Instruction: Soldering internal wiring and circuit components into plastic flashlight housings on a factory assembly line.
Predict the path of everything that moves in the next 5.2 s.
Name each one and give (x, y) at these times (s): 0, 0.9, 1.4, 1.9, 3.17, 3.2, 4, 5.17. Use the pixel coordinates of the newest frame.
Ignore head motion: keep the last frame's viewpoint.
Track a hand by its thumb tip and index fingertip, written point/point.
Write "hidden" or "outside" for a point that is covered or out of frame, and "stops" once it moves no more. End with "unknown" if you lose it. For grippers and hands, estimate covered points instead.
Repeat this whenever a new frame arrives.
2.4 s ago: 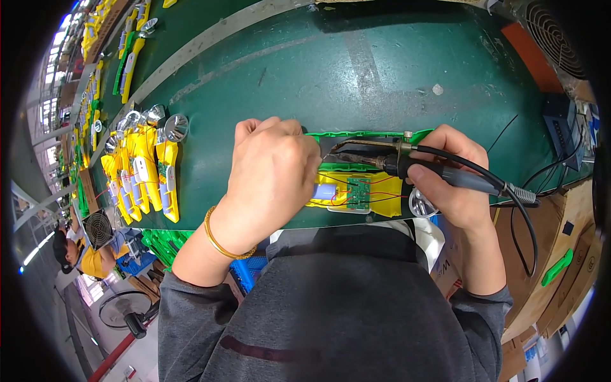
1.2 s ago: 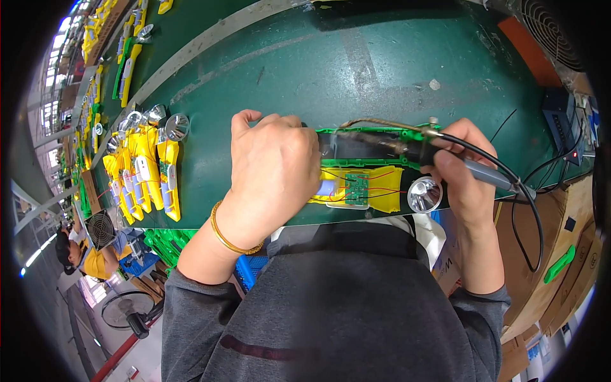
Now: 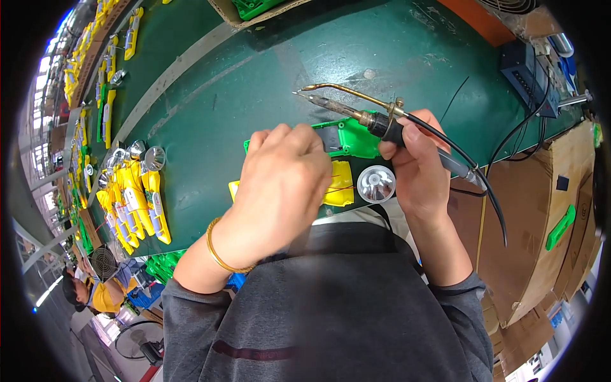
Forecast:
soldering iron with solder feed tube: (387, 127) (440, 130) (419, 141) (421, 130) (416, 123) (416, 123) (466, 121) (457, 121)
left hand: (314, 176)/(323, 166) (324, 147)/(322, 148) (325, 145)/(324, 149) (327, 146)/(326, 142) (326, 146)/(327, 143) (327, 146)/(327, 143) (332, 140)/(330, 137) (294, 136)/(289, 122)
right hand: (406, 129)/(399, 124) (463, 128)/(452, 123) (434, 141)/(437, 130) (428, 131)/(436, 125) (427, 122)/(433, 115) (427, 122)/(433, 115) (487, 117)/(476, 113) (480, 127)/(468, 124)

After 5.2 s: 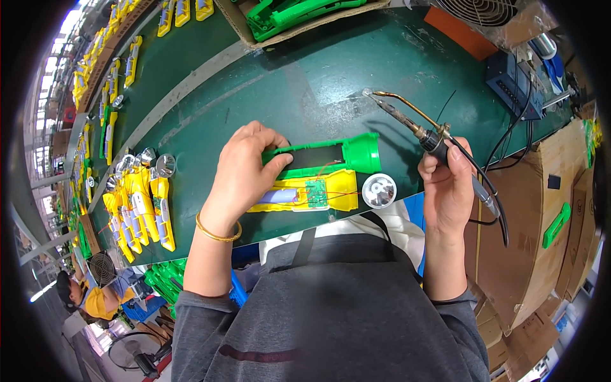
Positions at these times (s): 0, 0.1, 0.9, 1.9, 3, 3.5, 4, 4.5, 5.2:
soldering iron with solder feed tube: (434, 145) (435, 141) (448, 142) (457, 130) (349, 165) (342, 155) (402, 220) (379, 227) (389, 204)
green flashlight housing half: (320, 157) (322, 160) (125, 69) (122, 91) stops
yellow flashlight housing with circuit and reflector: (304, 194) (304, 194) (139, 70) (132, 103) stops
yellow flashlight housing with circuit and reflector: hidden hidden outside (187, 51) (294, 194) (285, 192) (306, 189) stops
yellow flashlight housing with circuit and reflector: hidden hidden (191, 5) (162, 77) (174, 185) stops
left hand: (285, 161)/(281, 148) (286, 173)/(278, 155) (149, 86)/(129, 86) (206, 79)/(176, 61) (314, 208)/(305, 193) (316, 204)/(319, 197) (307, 199)/(308, 194) (306, 196)/(303, 196) (307, 195)/(302, 197)
right hand: (457, 150)/(446, 147) (454, 148)/(444, 144) (460, 143)/(455, 143) (471, 134)/(463, 125) (370, 173)/(362, 157) (369, 158)/(359, 150) (412, 232)/(416, 214) (382, 237)/(395, 227) (405, 212)/(408, 201)

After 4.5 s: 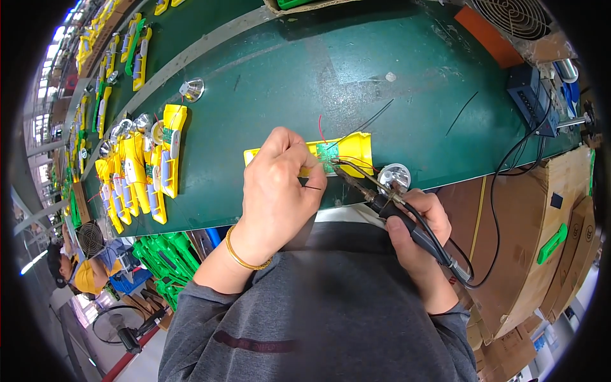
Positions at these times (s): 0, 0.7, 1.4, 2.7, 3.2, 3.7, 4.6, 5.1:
soldering iron with solder feed tube: (387, 207) (401, 181) (386, 204) (351, 130) (424, 186) (413, 188) (399, 195) (437, 180)
left hand: (311, 167)/(309, 166) (312, 166)/(307, 167) (310, 166)/(307, 164) (318, 181)/(323, 173) (313, 171)/(315, 165) (314, 167)/(314, 167) (319, 167)/(315, 166) (319, 158)/(314, 160)
right hand: (390, 218)/(403, 208) (418, 190)/(420, 181) (389, 217)/(405, 207) (376, 133)/(361, 126) (432, 199)/(436, 182) (419, 200)/(426, 184) (405, 207)/(420, 193) (453, 187)/(450, 173)

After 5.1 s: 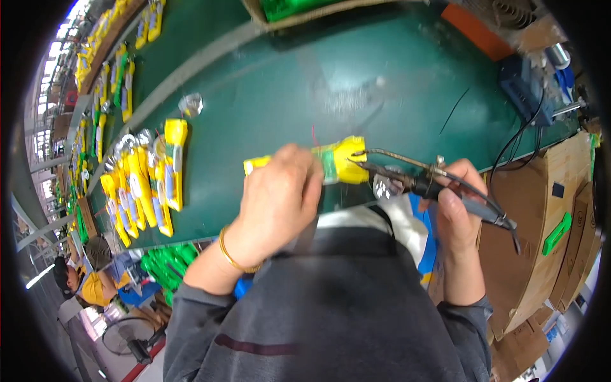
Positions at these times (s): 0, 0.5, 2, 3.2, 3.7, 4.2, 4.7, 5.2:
soldering iron with solder feed tube: (427, 186) (471, 177) (393, 116) (355, 159) (354, 156) (383, 147) (426, 131) (415, 129)
green flashlight housing half: hidden outside (324, 146) (337, 152) stops
left hand: (315, 174)/(310, 175) (326, 27)/(320, 9) (278, 163)/(280, 152) (279, 159)/(277, 165) (280, 161)/(278, 165) (280, 162)/(281, 163) (269, 163)/(271, 156) (332, 173)/(337, 162)
right hand: (442, 192)/(440, 179) (483, 181)/(476, 175) (401, 113)/(394, 114) (364, 164)/(371, 152) (362, 160)/(369, 151) (386, 151)/(391, 143) (450, 135)/(434, 128) (434, 131)/(422, 127)

